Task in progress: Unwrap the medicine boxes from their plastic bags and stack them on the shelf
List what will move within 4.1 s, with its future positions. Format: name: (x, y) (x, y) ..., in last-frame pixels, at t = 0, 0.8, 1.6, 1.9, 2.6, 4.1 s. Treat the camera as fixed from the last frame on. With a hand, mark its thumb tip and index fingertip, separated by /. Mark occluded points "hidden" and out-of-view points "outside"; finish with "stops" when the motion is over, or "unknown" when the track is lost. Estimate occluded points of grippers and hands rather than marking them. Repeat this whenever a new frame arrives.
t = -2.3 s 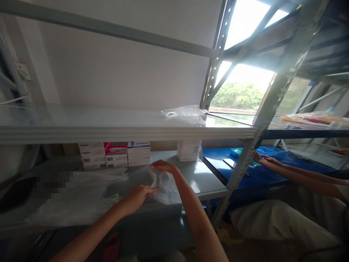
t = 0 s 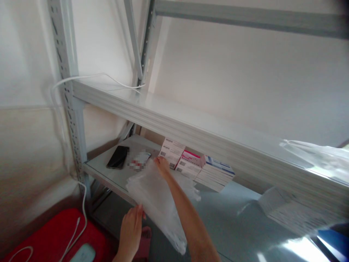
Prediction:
empty clear plastic bag: (155, 200) (152, 193) (149, 186) (154, 191) (156, 190) (150, 177)
left hand: (140, 205)/(144, 218) (172, 223)/(173, 239) (170, 215)/(166, 228) (145, 194)/(147, 192) (154, 179)/(154, 170) (152, 180)/(153, 175)
right hand: (156, 158)/(155, 161) (152, 162)/(154, 164) (153, 157)/(150, 157) (151, 161)/(152, 153) (154, 175)/(154, 165) outside/(220, 241)

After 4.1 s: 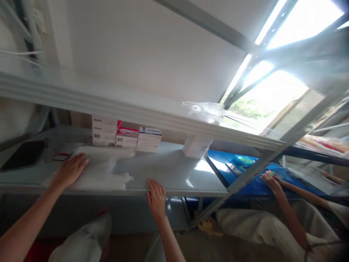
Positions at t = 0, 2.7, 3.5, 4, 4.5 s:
bundle of white and blue medicine boxes: hidden (196, 144) (165, 168) stops
clear plastic box wrapper: hidden (196, 144) (165, 166) (162, 164) (165, 166)
left hand: (84, 165)/(88, 160) (188, 146)/(185, 138) (153, 174)/(155, 167) (160, 161)/(161, 158) (161, 159)/(161, 158)
right hand: (149, 193)/(148, 182) (207, 144)/(209, 140) (178, 172)/(180, 162) (169, 161)/(166, 158) (173, 160)/(171, 158)

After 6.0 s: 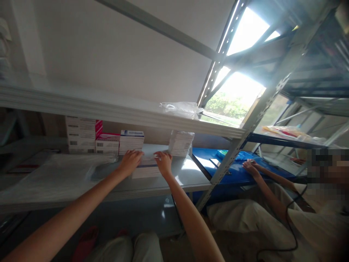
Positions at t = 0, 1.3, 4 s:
clear plastic box wrapper: (147, 163) (145, 178) hidden
right hand: (158, 157)/(156, 153) (158, 176)/(157, 179) (161, 172)/(157, 162)

